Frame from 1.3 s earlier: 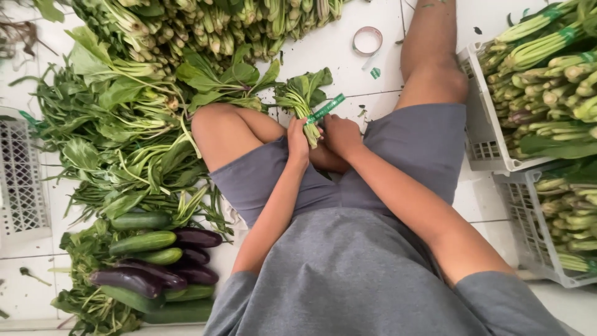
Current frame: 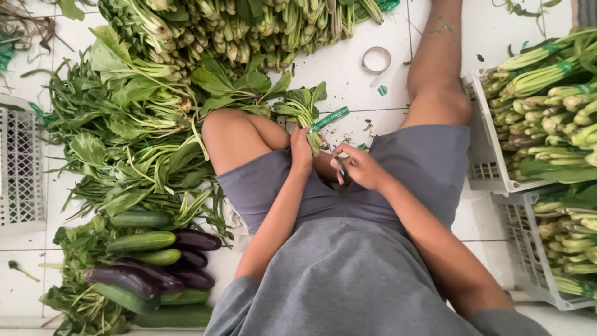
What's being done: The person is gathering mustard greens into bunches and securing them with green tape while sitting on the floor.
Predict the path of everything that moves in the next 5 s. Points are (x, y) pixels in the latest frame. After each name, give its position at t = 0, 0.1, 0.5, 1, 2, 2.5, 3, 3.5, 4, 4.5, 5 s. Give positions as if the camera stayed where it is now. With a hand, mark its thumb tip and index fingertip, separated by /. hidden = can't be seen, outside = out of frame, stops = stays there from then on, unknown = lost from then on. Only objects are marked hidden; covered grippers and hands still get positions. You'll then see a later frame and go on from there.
bunch of mustard greens: (304, 112) (304, 112) (306, 112) (310, 114) (310, 112) (307, 113) (307, 115) (314, 112) (363, 123) (372, 104) (382, 104)
scissors: (339, 163) (337, 158) (338, 157) (336, 160) (335, 161) (335, 160) (349, 139) (342, 138) (354, 135) (367, 132) (367, 132)
green tape roll: (331, 118) (331, 117) (334, 118) (339, 123) (338, 122) (348, 118) (378, 69) stops
left hand: (306, 128)/(307, 126) (306, 128)/(308, 126) (306, 126)/(309, 124) (315, 129)/(304, 124) (322, 131)/(322, 134) (311, 130)/(314, 128) (313, 127)/(311, 129) (324, 128)/(321, 128) (350, 143)/(350, 135) (349, 136)/(355, 129) (368, 139)/(361, 118)
right hand: (339, 161)/(331, 159) (335, 160)/(331, 159) (336, 157)/(333, 158) (330, 159)/(331, 158) (335, 162)/(331, 156) (336, 160)/(332, 154) (347, 148)/(352, 146) (349, 130)/(344, 140) (394, 103)/(383, 95) (405, 96)/(394, 87) (381, 102)/(399, 87)

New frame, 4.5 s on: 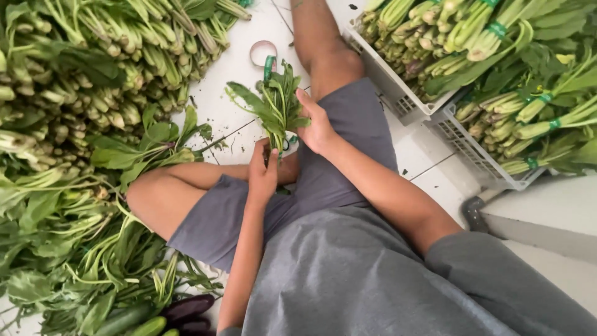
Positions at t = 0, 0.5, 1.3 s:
bunch of mustard greens: (275, 110) (281, 108) (415, 39)
left hand: (272, 149)/(275, 140) (285, 148)/(268, 133) (368, 101)/(371, 80)
right hand: (298, 90)/(288, 84) (281, 106)/(291, 83) (404, 49)/(450, 4)

